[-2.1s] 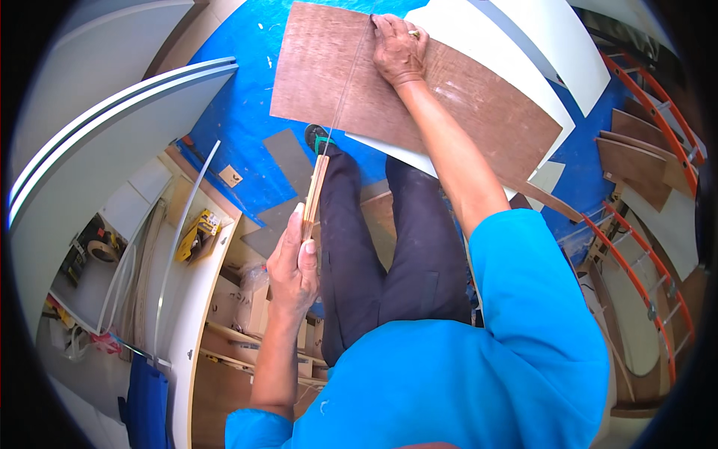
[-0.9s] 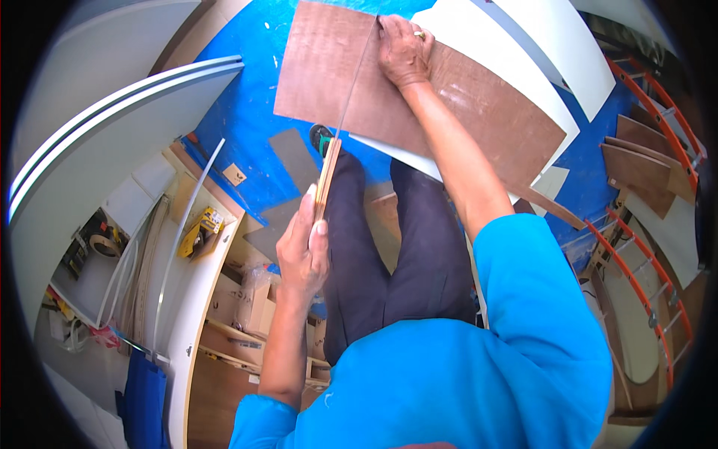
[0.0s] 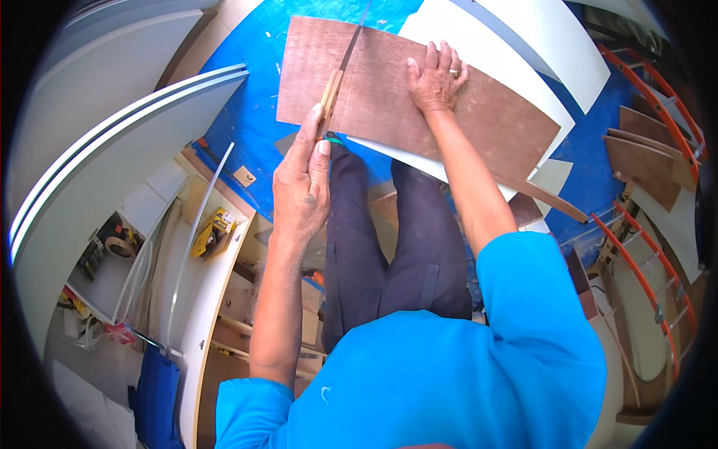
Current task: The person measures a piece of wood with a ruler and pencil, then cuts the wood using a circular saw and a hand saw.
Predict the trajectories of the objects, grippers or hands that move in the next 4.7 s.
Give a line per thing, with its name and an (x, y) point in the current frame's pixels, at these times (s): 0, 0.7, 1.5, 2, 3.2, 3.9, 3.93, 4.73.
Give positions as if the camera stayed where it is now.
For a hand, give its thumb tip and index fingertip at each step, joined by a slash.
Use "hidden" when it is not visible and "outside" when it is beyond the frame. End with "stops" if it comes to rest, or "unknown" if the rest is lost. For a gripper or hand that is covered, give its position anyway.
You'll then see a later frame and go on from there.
hand saw with wooden handle: (338, 74) (315, 166) (336, 98) (348, 38) (344, 37) (348, 82) (340, 102) (338, 113)
left hand: (321, 146)/(313, 112) (305, 246)/(295, 209) (330, 173)/(323, 133) (343, 100)/(337, 69) (338, 93)/(330, 64) (339, 143)/(329, 104) (338, 173)/(327, 132) (329, 184)/(323, 146)
right hand: (408, 63)/(427, 43) (373, 43)/(367, 30) (405, 125)/(437, 58) (399, 124)/(430, 53) (399, 125)/(430, 55) (404, 125)/(436, 57) (407, 126)/(439, 59) (412, 125)/(447, 59)

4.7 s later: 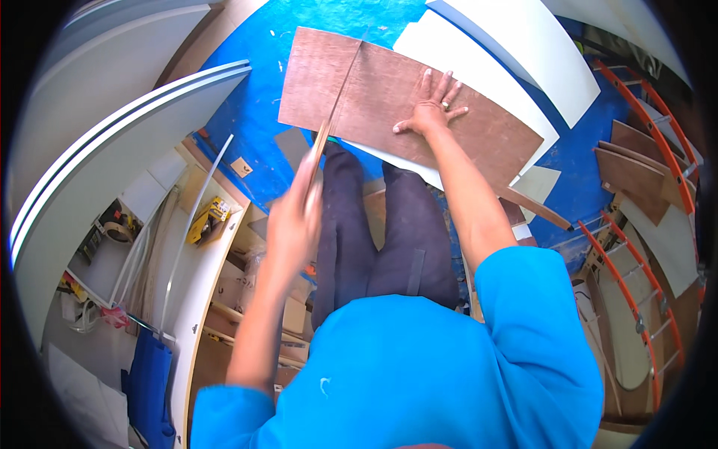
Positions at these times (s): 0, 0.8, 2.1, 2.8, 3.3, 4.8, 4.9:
hand saw with wooden handle: (325, 127) (342, 35) (327, 91) (312, 164) (332, 87) (331, 96) (307, 169)
left hand: (318, 189)/(312, 156) (340, 69)/(335, 45) (321, 147)/(315, 116) (307, 237)/(295, 196) (326, 141)/(319, 110) (321, 156)/(314, 127) (297, 246)/(289, 209)
right hand: (396, 130)/(431, 69) (385, 133)/(414, 68) unknown

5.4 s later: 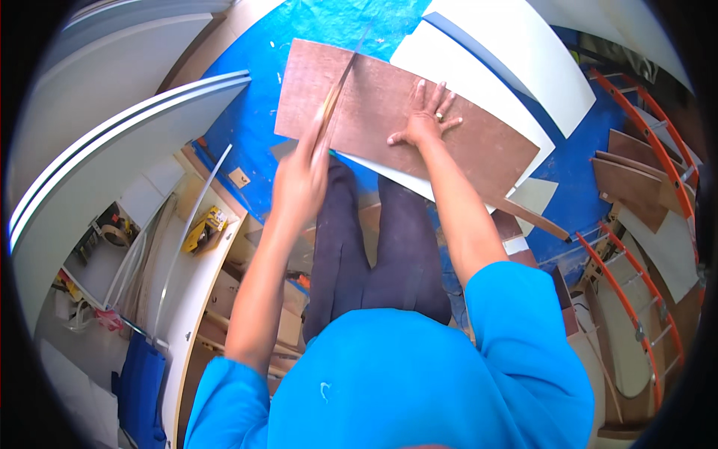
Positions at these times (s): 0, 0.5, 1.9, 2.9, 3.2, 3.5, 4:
hand saw with wooden handle: (334, 90) (339, 57) (306, 166) (346, 45) (302, 181) (343, 50) (337, 78)
left hand: (323, 149)/(318, 121) (334, 106)/(326, 83) (288, 250)/(279, 213) (347, 61)/(341, 44) (293, 245)/(286, 206) (340, 82)/(333, 60) (323, 137)/(319, 112)

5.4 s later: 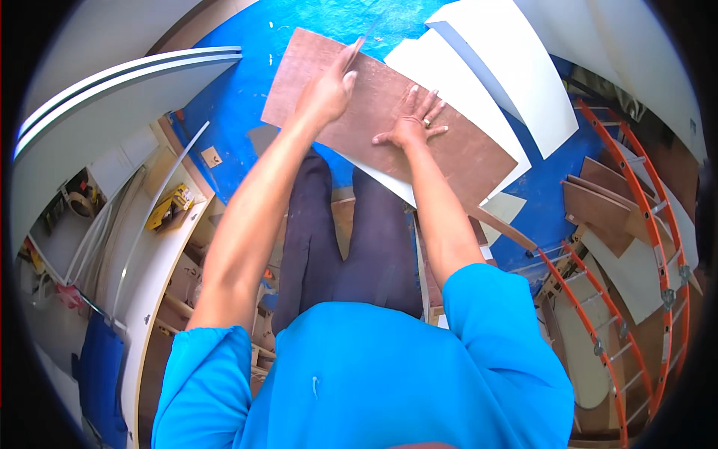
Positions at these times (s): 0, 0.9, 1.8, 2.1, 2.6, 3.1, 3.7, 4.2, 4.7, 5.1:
hand saw with wooden handle: (360, 42) (363, 46) (306, 70) (314, 102) (317, 117) (351, 61) (351, 49) (315, 144) (297, 173) (354, 57)
left hand: (350, 77)/(351, 50) (366, 84)/(366, 53) (277, 148)/(267, 110) (289, 174)/(279, 139) (295, 186)/(288, 151) (332, 114)/(333, 88) (332, 94)/(334, 69) (286, 225)/(291, 187) (280, 253)/(282, 209) (333, 113)/(339, 76)
right hand: (372, 144)/(419, 90) (382, 124)/(419, 77) (364, 122)/(415, 71) (360, 122)/(409, 70) unknown

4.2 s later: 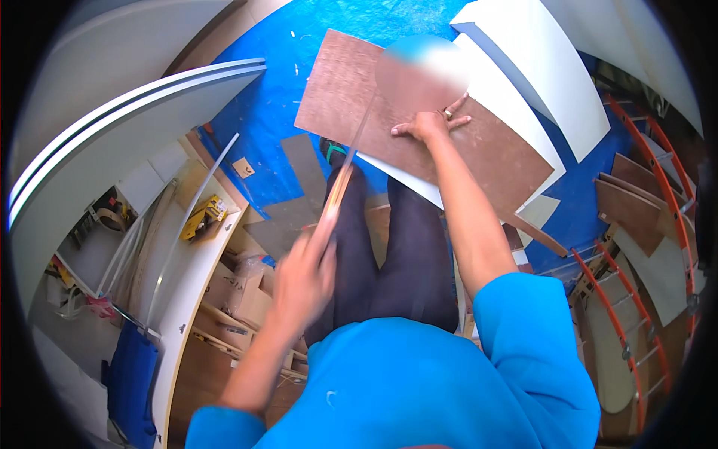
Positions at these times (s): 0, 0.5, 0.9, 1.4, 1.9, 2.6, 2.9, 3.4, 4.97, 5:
hand saw with wooden handle: (347, 168) (332, 201) (376, 72) (375, 61) (368, 69) (362, 88) (325, 209) (352, 150) (361, 74) (365, 60)
left hand: (325, 253)/(327, 215) (322, 282)/(321, 241) (361, 133)/(363, 94) (364, 107)/(364, 74) (354, 132)/(357, 96) (347, 153)/(350, 116) (314, 289)/(311, 247) (332, 232)/(330, 182) (346, 144)/(346, 108) (355, 110)/(355, 77)

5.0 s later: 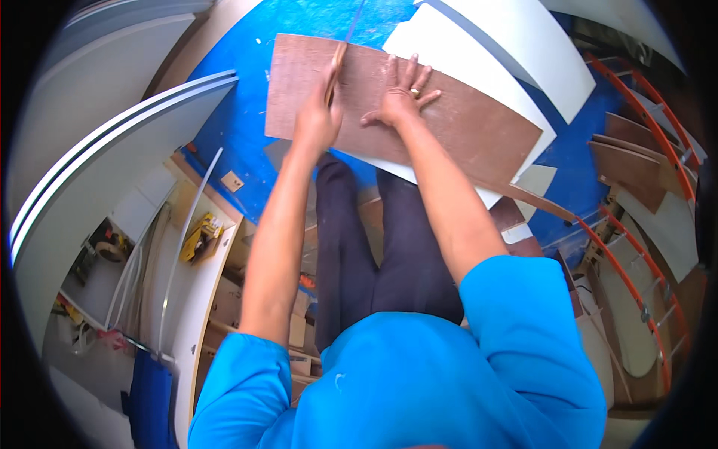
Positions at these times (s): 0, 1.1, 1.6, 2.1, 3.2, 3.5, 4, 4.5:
hand saw with wooden handle: (341, 47) (350, 36) (341, 73) (325, 146) (314, 193) (346, 41) (332, 79) (322, 138)
left hand: (336, 98)/(333, 65) (335, 90)/(337, 57) (326, 141)/(326, 110) (305, 231)/(311, 193) (301, 274)/(300, 237) (340, 89)/(341, 56) (320, 142)/(322, 108) (300, 218)/(306, 178)
right hand: (363, 123)/(394, 56) (366, 119)/(402, 54) (372, 120)/(410, 55) (382, 117)/(423, 56) (380, 121)/(419, 59) (368, 118)/(405, 53) (372, 121)/(413, 56) (380, 117)/(423, 55)

